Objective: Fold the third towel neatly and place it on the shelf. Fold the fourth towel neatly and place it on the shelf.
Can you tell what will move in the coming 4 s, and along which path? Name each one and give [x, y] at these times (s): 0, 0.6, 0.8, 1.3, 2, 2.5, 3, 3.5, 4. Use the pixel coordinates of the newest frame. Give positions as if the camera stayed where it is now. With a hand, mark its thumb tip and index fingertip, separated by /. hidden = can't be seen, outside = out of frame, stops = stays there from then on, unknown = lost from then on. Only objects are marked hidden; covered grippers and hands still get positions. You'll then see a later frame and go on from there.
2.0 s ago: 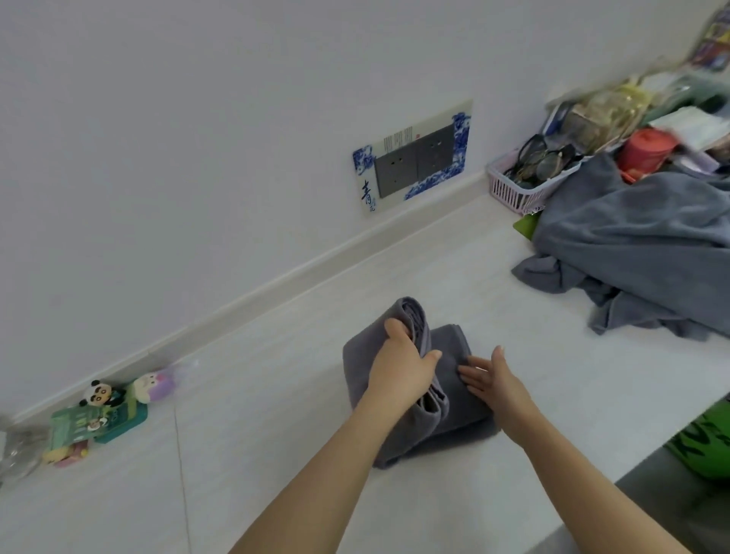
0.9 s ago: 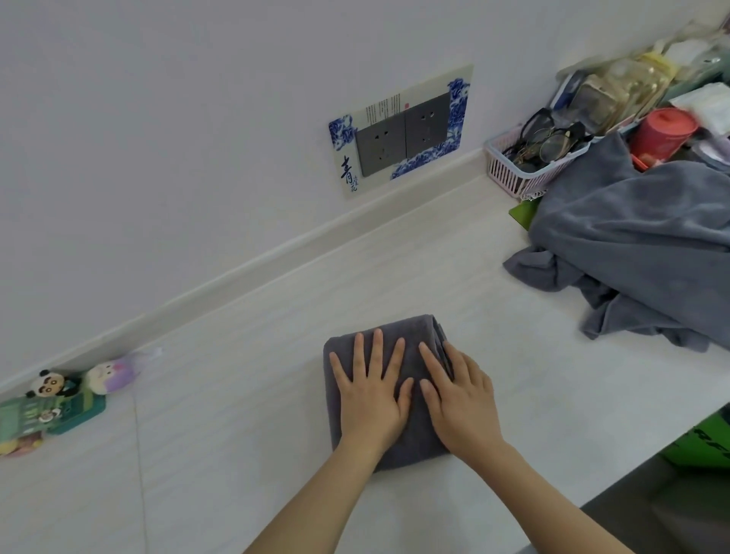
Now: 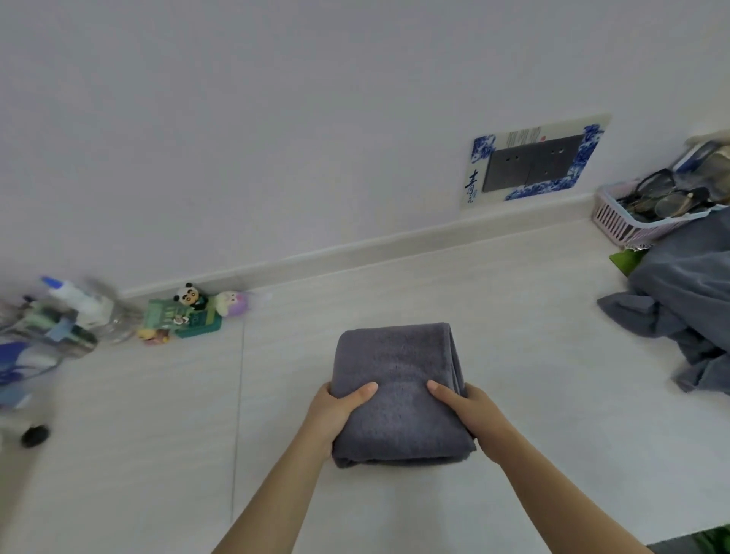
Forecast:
folded gray towel: [401, 394] [129, 460] [28, 494] outside outside outside stops
left hand: [378, 381]/[354, 383] outside/[3, 499] outside outside outside outside [251, 351]/[268, 343] [638, 341]/[638, 356] outside
right hand: [423, 381]/[430, 388] [118, 432]/[141, 420] outside/[13, 451] outside outside outside [310, 344]/[314, 328] [727, 364]/[722, 356] outside

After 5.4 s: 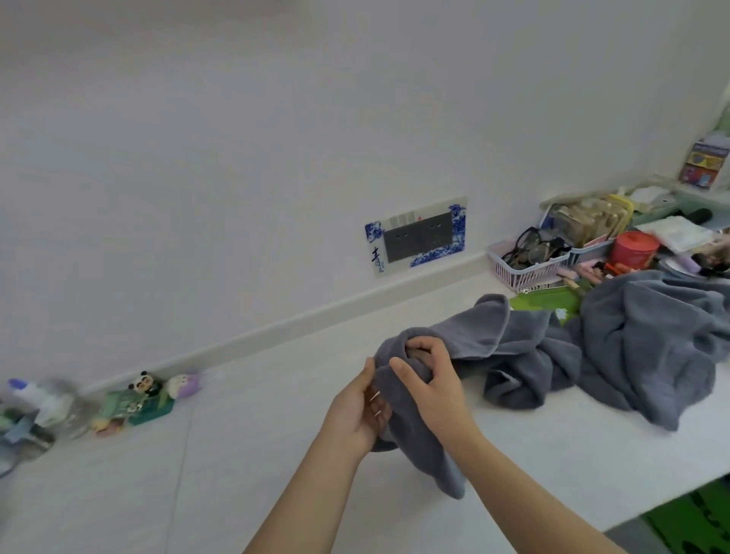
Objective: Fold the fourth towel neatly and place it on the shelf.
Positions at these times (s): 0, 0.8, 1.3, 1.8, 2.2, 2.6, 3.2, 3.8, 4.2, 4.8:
gray towel with white tag: [479, 360] [344, 445] [341, 440] [333, 442] [319, 435] [321, 446] [302, 429] [309, 385] [311, 310] [333, 449]
left hand: [375, 358]/[395, 371] [175, 400]/[175, 411] [220, 424]/[212, 429] [156, 404]/[167, 408] [148, 405]/[149, 406] [172, 394]/[154, 399] [117, 393]/[115, 410] [137, 344]/[153, 358] [44, 247]/[55, 273] [175, 471]/[169, 498]
right hand: [390, 360]/[402, 342] [244, 398]/[244, 401] [230, 378]/[217, 391] [218, 403]/[215, 409] [171, 365]/[179, 384] [141, 373]/[158, 396] [170, 370]/[227, 388] [235, 278]/[246, 306] [217, 212]/[229, 244] [281, 415]/[311, 433]

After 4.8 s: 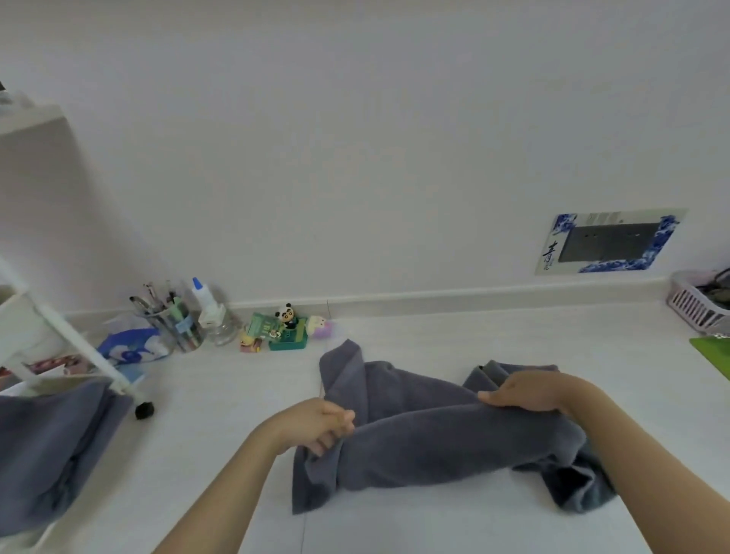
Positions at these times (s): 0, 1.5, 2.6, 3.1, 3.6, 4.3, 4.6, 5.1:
gray towel with white tag: [445, 434] [441, 451] [403, 460] [375, 451] [384, 463] [376, 454] [383, 443] [428, 421]
left hand: [354, 411]/[349, 435] [294, 470]/[290, 446] [255, 484]/[222, 473] [238, 505]/[216, 475] [317, 483]/[302, 446] [453, 425]/[436, 398] [456, 421]/[450, 432] [436, 353]/[441, 371]
right hand: [473, 391]/[490, 418] [372, 452]/[390, 414] [321, 490]/[346, 455] [331, 466]/[361, 467] [392, 478]/[407, 470] [472, 406]/[495, 398] [485, 404]/[488, 414] [621, 429]/[620, 444]

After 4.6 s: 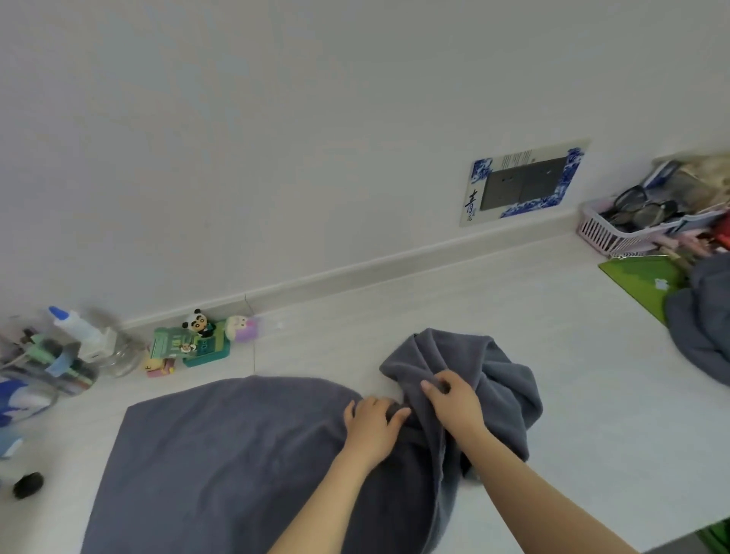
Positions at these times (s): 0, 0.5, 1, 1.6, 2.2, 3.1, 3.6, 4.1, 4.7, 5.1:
gray towel with white tag: [331, 445] [371, 418] [353, 431] [359, 458] [382, 412] [474, 404] [548, 410] [618, 412] outside [678, 362]
left hand: [403, 402]/[399, 412] [370, 339]/[379, 356] [431, 341]/[448, 364] [448, 382]/[459, 427] [445, 294]/[457, 336] [508, 225]/[526, 233] [576, 322]/[582, 335] [577, 334]/[565, 351] outside [681, 284]/[682, 293]
right hand: [428, 378]/[433, 387] [556, 379]/[556, 395] [511, 368]/[506, 353] [512, 385]/[501, 393] [562, 355]/[547, 359] [661, 296]/[621, 301] outside outside outside outside

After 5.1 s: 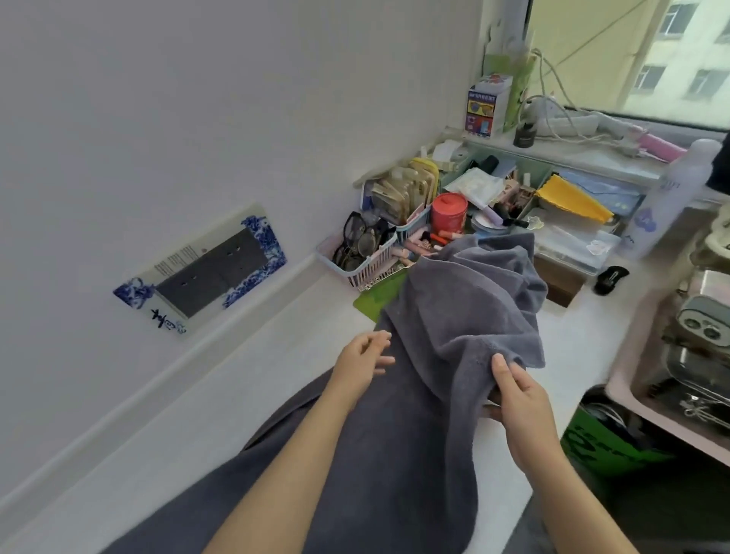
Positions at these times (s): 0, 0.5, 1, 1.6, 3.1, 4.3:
gray towel with white tag: [382, 451] [282, 497] outside outside outside outside
left hand: [381, 335]/[390, 339] [353, 469]/[365, 480] outside outside outside outside
right hand: [495, 352]/[476, 359] [425, 350]/[409, 357] [499, 324]/[481, 318] [456, 448]/[457, 437] outside [390, 485]/[392, 458]

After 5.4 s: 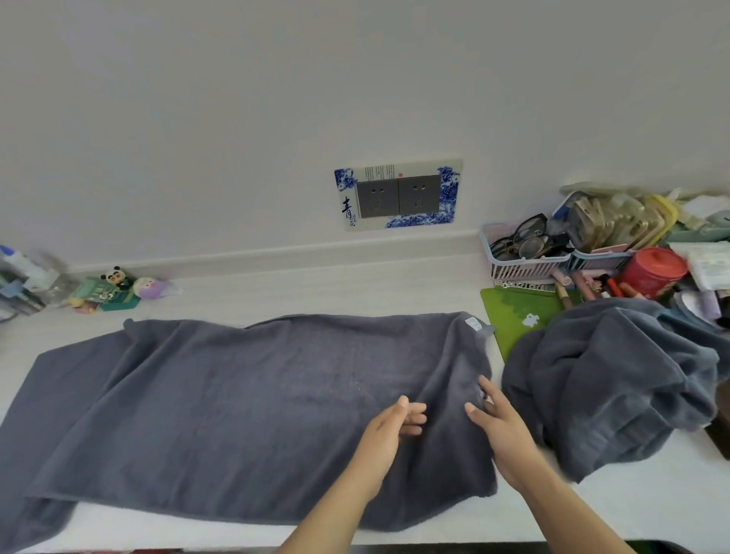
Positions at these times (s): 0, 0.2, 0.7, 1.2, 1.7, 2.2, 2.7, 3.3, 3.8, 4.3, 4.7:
gray towel with white tag: [268, 417] [256, 417] [239, 420] [209, 411] [230, 406] [294, 408] [270, 408] [150, 404] [129, 416] [115, 411] [112, 409]
left hand: [402, 398]/[428, 407] [394, 383]/[412, 397] [357, 397]/[367, 403] [243, 411]/[246, 438] [321, 413]/[317, 413] [403, 391]/[403, 415] [235, 382]/[255, 395] [11, 459]/[13, 483] outside outside/[1, 484] outside
right hand: [462, 402]/[469, 375] [431, 377]/[410, 376] [411, 345]/[404, 347] [361, 339]/[359, 329] [385, 359]/[385, 349] [465, 345]/[466, 347] [332, 295]/[327, 278] [83, 336]/[93, 320] [109, 347]/[110, 349] [47, 409]/[59, 404] [38, 409]/[55, 399]

